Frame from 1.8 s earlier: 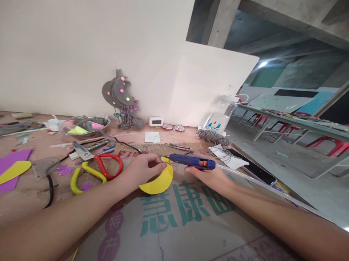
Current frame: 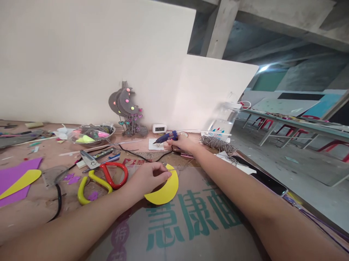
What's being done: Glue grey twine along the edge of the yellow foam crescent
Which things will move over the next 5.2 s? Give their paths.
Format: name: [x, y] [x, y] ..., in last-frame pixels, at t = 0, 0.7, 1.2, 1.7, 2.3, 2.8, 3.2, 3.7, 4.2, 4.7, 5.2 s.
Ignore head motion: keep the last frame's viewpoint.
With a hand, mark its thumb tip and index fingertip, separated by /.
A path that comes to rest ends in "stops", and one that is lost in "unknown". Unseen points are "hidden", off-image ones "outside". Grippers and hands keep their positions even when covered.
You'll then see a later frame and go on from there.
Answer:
yellow foam crescent: [168, 192] [169, 192] [169, 195] [170, 196] [170, 194] [172, 199] [173, 200] [173, 201] [172, 196] [171, 193] [179, 195]
left hand: [171, 173]/[167, 179] [171, 173]/[167, 179] [172, 175]/[168, 180] [172, 177]/[170, 181] [172, 175]/[167, 163] [173, 182]/[172, 159] [173, 182]/[172, 158] [173, 183]/[173, 159] [172, 177]/[169, 155] [172, 173]/[169, 154] [168, 168]/[171, 165]
right hand: [168, 141]/[170, 141] [177, 170]/[175, 163] [179, 164]/[179, 165] [181, 162]/[181, 163] [179, 163]/[181, 165] [180, 163]/[181, 166] [179, 162]/[180, 165] [179, 160]/[179, 164] [183, 160]/[182, 161] [175, 171]/[176, 176] [178, 167]/[181, 175]

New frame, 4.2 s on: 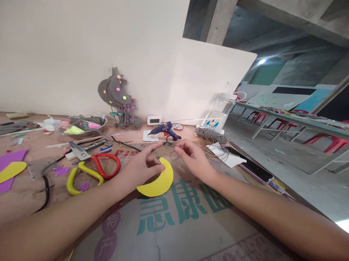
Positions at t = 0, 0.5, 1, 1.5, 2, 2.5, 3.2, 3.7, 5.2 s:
yellow foam crescent: [164, 184] [164, 181] [171, 183] [170, 184] [167, 186] [166, 188] [169, 192] [170, 193] [163, 180]
left hand: [165, 166]/[162, 145] [164, 162]/[163, 144] [160, 157]/[163, 155] [159, 156]/[162, 155] [160, 156]/[161, 159] [161, 159]/[161, 163] [162, 162]/[164, 166] [163, 163]/[164, 166] [157, 155]/[160, 153]
right hand: [176, 149]/[175, 151] [167, 160]/[169, 166] [170, 157]/[173, 164] [169, 158]/[173, 166] [175, 154]/[173, 150] [170, 159]/[169, 161] [169, 158]/[169, 161] [170, 158]/[168, 161] [169, 159]/[172, 166]

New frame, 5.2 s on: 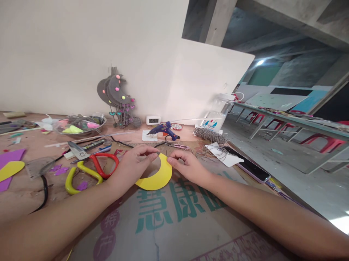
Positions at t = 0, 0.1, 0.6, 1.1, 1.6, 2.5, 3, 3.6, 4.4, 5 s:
yellow foam crescent: [162, 179] [162, 179] [162, 180] [166, 181] [161, 176] [165, 188] [166, 191] [168, 192] [164, 187] [166, 189]
left hand: [156, 154]/[159, 152] [156, 154]/[159, 151] [156, 154]/[159, 152] [156, 153]/[160, 152] [154, 150]/[156, 150] [160, 159]/[163, 161] stops
right hand: [168, 158]/[170, 165] [168, 158]/[171, 166] [166, 161]/[169, 168] [167, 159]/[172, 167] [166, 162]/[169, 168] [167, 160]/[161, 153] [166, 159]/[167, 160] [167, 158]/[168, 160] [166, 160]/[162, 157] [168, 156]/[169, 160]

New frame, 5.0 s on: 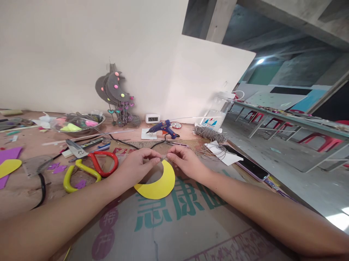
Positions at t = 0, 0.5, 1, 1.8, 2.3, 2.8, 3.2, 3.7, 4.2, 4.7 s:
yellow foam crescent: [165, 187] [163, 180] [162, 178] [167, 151] [163, 149] [161, 152] [162, 153] [163, 157] stops
piece of grey twine: [164, 157] hidden hidden hidden hidden hidden [157, 153] [159, 155] stops
left hand: [160, 158]/[162, 159] [156, 153]/[158, 154] [154, 152]/[156, 153] [158, 154]/[161, 150] [160, 157]/[166, 155] [159, 154]/[162, 158] [157, 150]/[156, 149] [156, 148]/[156, 154] [157, 150]/[156, 158] [157, 149]/[155, 159]
right hand: [167, 154]/[169, 158] [177, 145]/[176, 151] [176, 144]/[175, 152] [175, 149]/[180, 152] [164, 165]/[161, 162] [164, 170]/[160, 169] [176, 147]/[173, 140] [174, 146]/[173, 150] [179, 133]/[179, 129] [163, 134]/[165, 132]

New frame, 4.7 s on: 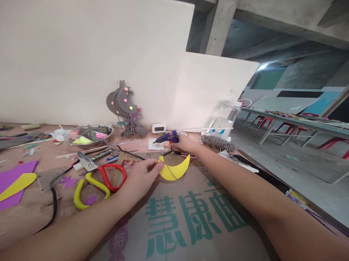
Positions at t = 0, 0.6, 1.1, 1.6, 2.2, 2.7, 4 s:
blue hot glue gun: [168, 137] [190, 130] [200, 160] [193, 168] stops
right hand: [171, 145]/[172, 142] [184, 138]/[182, 137] [193, 166]/[189, 165] [186, 174]/[182, 171] [186, 173]/[179, 164] [185, 173]/[180, 162] [185, 172]/[182, 167]

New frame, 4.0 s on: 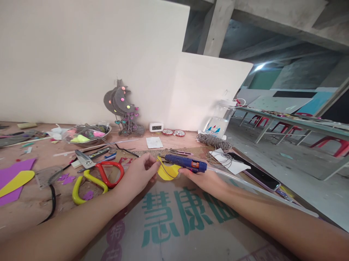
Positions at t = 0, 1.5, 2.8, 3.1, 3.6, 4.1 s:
blue hot glue gun: [186, 162] [194, 131] [166, 135] stops
piece of grey twine: [167, 173] [166, 170] [163, 165] [162, 165] [164, 163] [170, 151]
right hand: [179, 168]/[177, 163] [188, 136]/[186, 137] [165, 166]/[168, 165] [165, 169]/[167, 158] [169, 166]/[163, 163] [185, 155]/[183, 158]

